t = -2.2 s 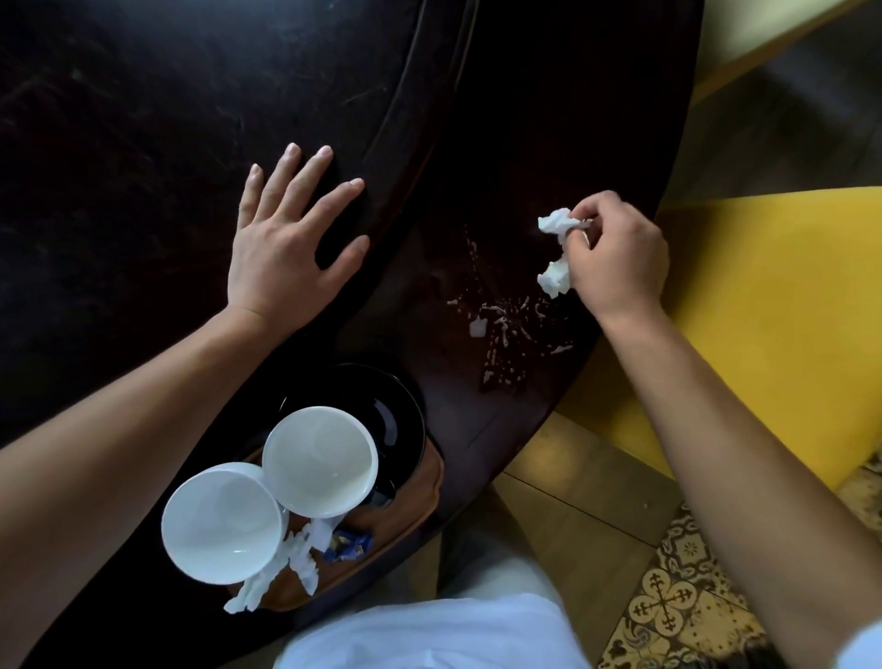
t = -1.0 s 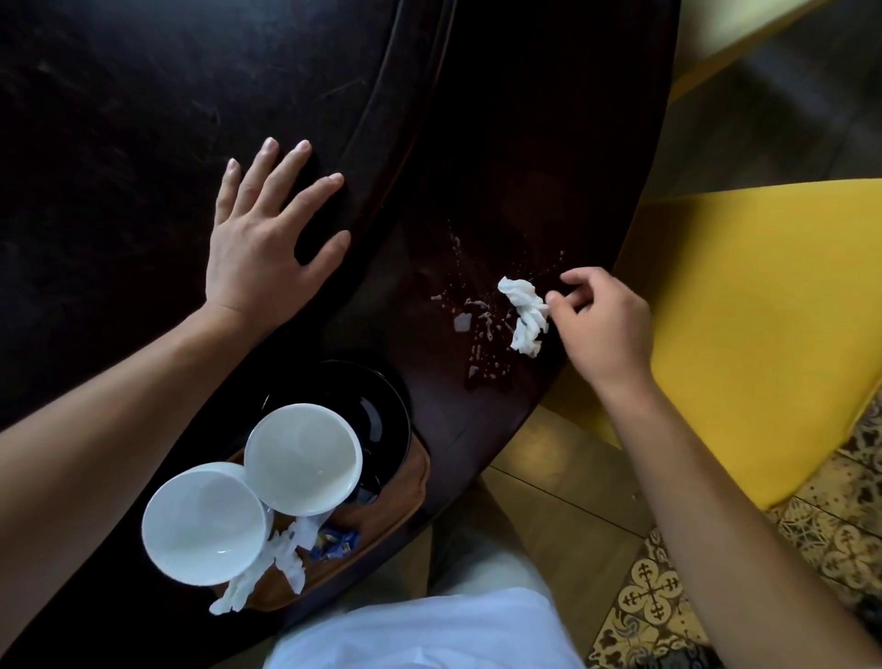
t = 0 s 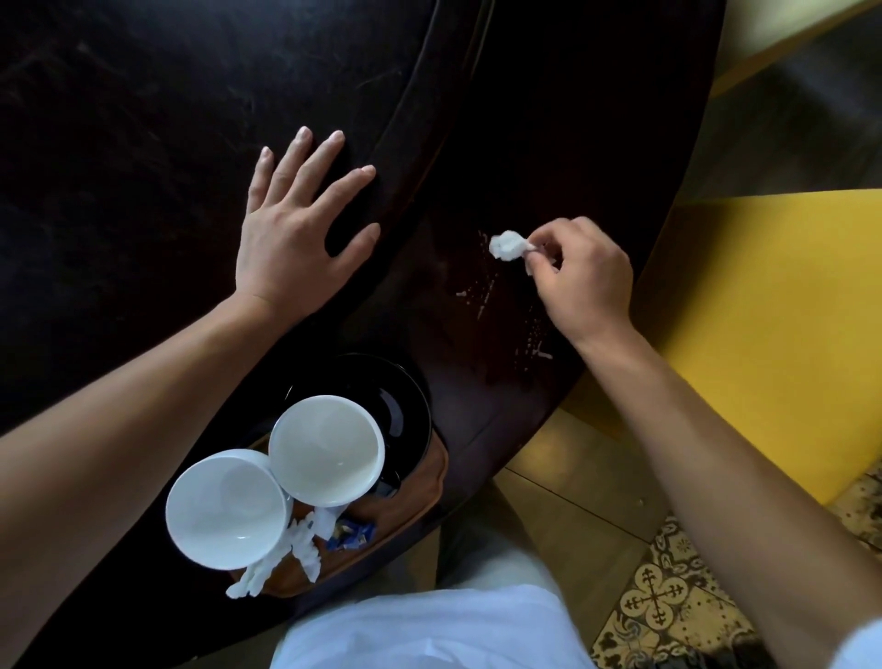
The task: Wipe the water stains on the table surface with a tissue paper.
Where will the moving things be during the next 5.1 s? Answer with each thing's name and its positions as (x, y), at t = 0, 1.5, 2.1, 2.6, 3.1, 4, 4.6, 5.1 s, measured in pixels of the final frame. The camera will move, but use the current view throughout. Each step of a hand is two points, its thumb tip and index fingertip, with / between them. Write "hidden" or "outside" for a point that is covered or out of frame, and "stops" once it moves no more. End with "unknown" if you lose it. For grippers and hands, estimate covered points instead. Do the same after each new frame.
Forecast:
crumpled white tissue: (515, 247) (451, 295) (516, 179) (518, 225) (498, 289) (492, 272) (506, 239) (492, 275)
right hand: (531, 251)/(535, 245) (473, 289)/(461, 289) (534, 178)/(518, 168) (539, 227)/(526, 213) (524, 295)/(505, 280) (518, 284)/(491, 265) (525, 256)/(512, 228) (503, 276)/(509, 264)

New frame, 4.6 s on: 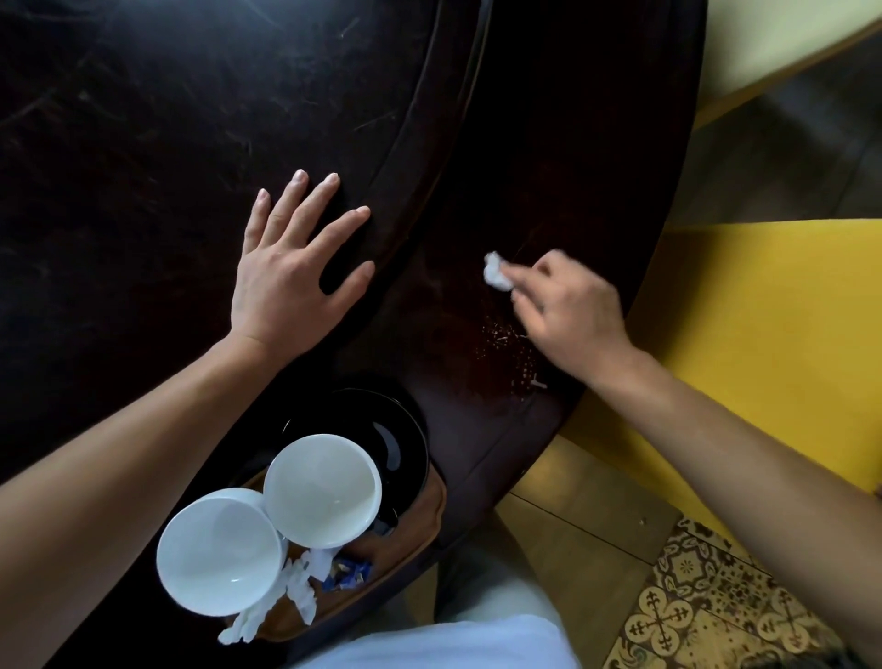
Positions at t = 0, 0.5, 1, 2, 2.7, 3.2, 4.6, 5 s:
crumpled white tissue: (499, 273) (486, 308) (598, 284) (500, 392) (483, 366) (562, 204) (542, 215) (546, 286)
right hand: (518, 291)/(505, 262) (497, 310)/(503, 298) (605, 266)/(610, 258) (510, 404)/(504, 379) (498, 380)/(493, 359) (573, 207)/(570, 188) (564, 225)/(552, 207) (572, 297)/(558, 279)

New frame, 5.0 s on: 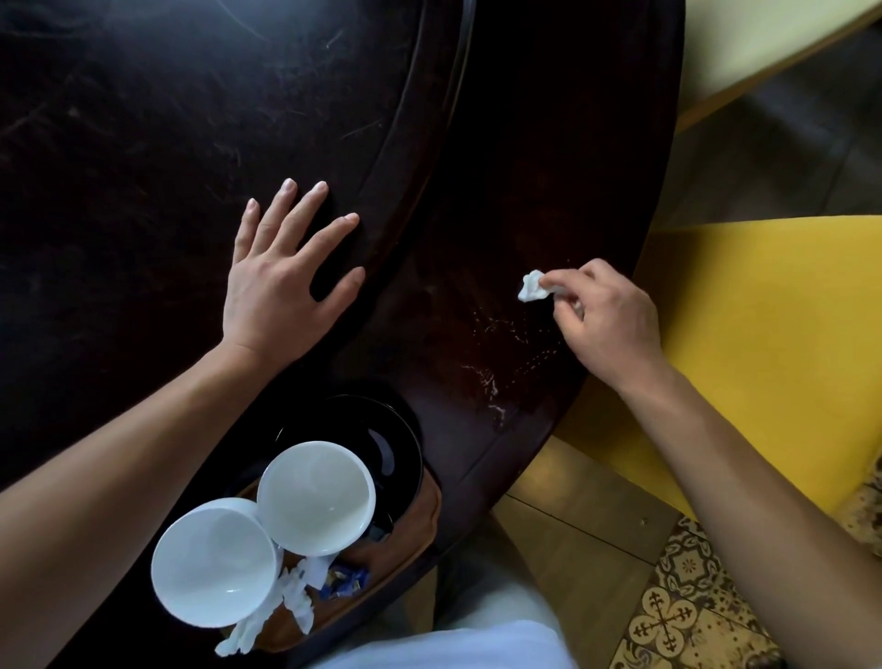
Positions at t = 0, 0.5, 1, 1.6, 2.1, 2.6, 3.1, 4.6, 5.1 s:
crumpled white tissue: (536, 287) (565, 276) (564, 292) (586, 338) (522, 370) (581, 342) (544, 413) (510, 391) (567, 378)
right hand: (561, 297)/(547, 280) (584, 290)/(578, 265) (583, 308)/(576, 278) (599, 348)/(600, 315) (530, 393)/(532, 360) (595, 346)/(598, 325) (557, 425)/(560, 410) (533, 382)/(522, 366) (562, 375)/(573, 368)

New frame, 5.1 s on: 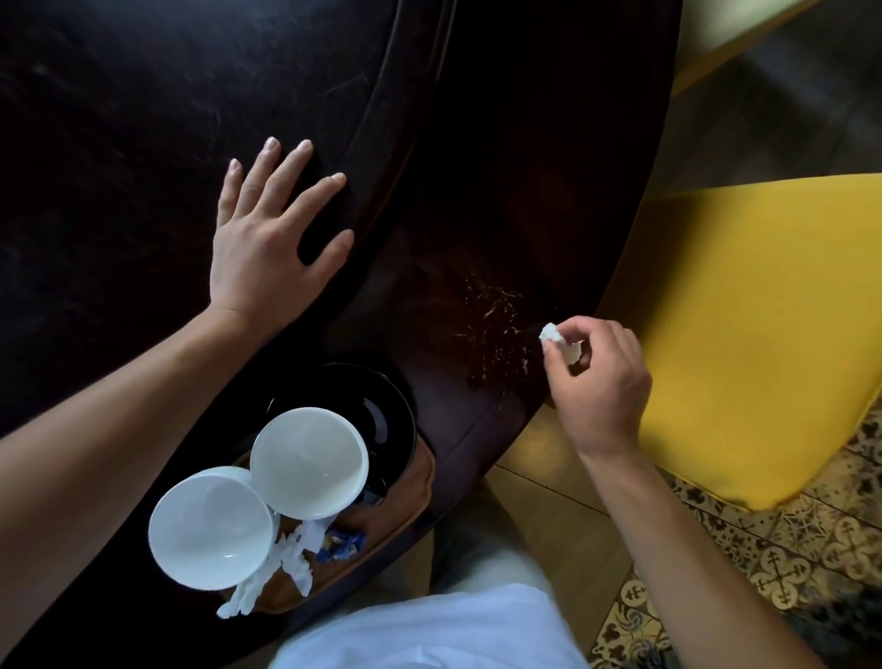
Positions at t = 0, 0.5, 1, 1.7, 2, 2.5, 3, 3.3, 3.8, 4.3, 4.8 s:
crumpled white tissue: (560, 343) (529, 360) (528, 267) (499, 250) (481, 351) (460, 261) (491, 381) (585, 295) (504, 383) (566, 364) (494, 389)
right hand: (554, 341)/(565, 333) (529, 365)/(539, 348) (534, 272)/(537, 258) (507, 253)/(507, 239) (497, 357)/(485, 340) (471, 265)/(462, 252) (510, 380)/(497, 368) (592, 310)/(592, 292) (511, 397)/(509, 375) (564, 377)/(571, 361) (503, 399)/(506, 384)

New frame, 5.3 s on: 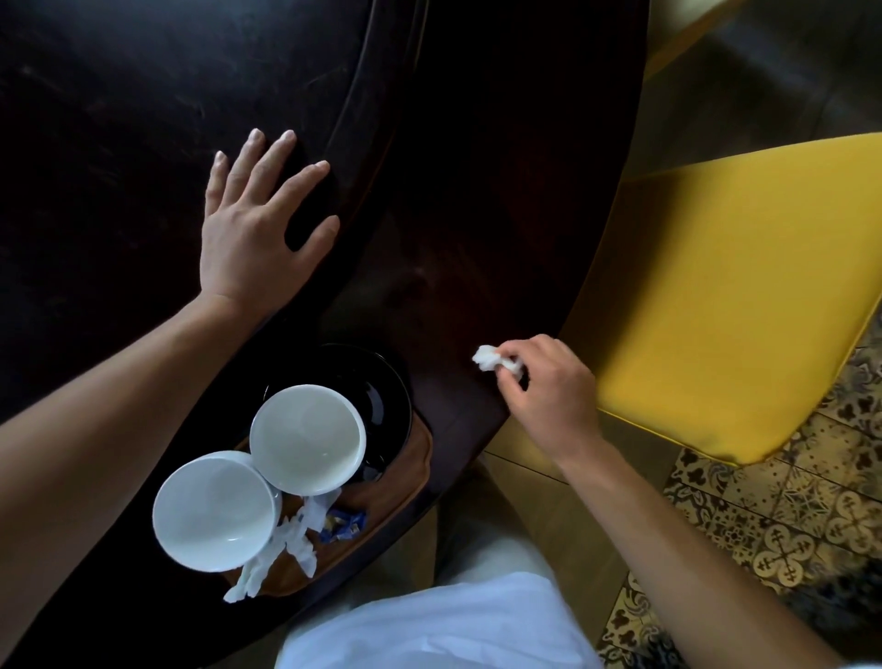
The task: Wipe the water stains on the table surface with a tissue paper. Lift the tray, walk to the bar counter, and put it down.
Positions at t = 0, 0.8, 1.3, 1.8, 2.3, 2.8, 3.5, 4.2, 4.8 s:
crumpled white tissue: (495, 360) (489, 370) (521, 388) (485, 395) (450, 469) (349, 507) (369, 493) (355, 504) (355, 504)
left hand: (328, 212)/(314, 159) (328, 212)/(313, 157) (331, 218)/(319, 160) (56, 392)/outside (67, 410)/(15, 368) (71, 420)/(32, 374) (67, 420)/(29, 376) (68, 426)/(22, 380) (217, 592)/(150, 560)
right hand: (504, 366)/(505, 351) (496, 384)/(494, 366) (533, 395)/(527, 380) (495, 405)/(485, 385) (454, 483)/(456, 467) (348, 519)/(360, 501) (380, 507)/(383, 489) (382, 516)/(379, 486) (404, 476)/(426, 403)

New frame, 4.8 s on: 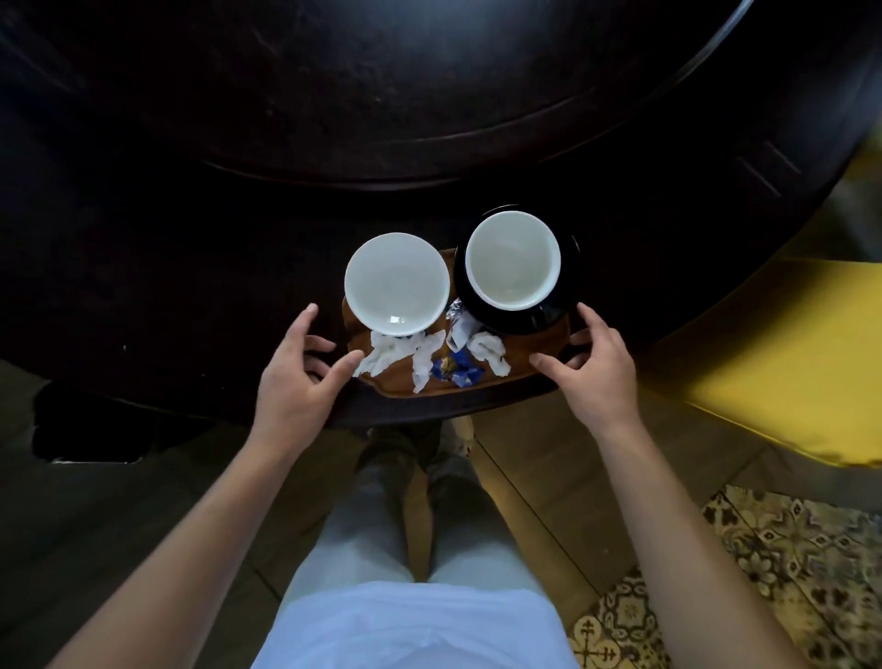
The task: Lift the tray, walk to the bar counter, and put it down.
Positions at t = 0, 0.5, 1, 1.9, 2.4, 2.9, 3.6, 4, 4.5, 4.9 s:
crumpled white tissue: (489, 352) (489, 352) (493, 348) (493, 339) (573, 258) (742, 20) hidden hidden hidden hidden
wooden tray with dishes and scraps: (456, 324) (457, 323) (458, 324) (456, 315) (504, 219) outside hidden hidden hidden hidden
left hand: (354, 354)/(309, 303) (378, 361)/(327, 302) (378, 368)/(345, 301) (361, 348)/(329, 275) (327, 251)/(289, 116) outside unknown
right hand: (538, 351)/(584, 305) (531, 340)/(575, 296) (536, 342)/(569, 291) (548, 340)/(573, 285) (673, 271)/(724, 181) outside unknown

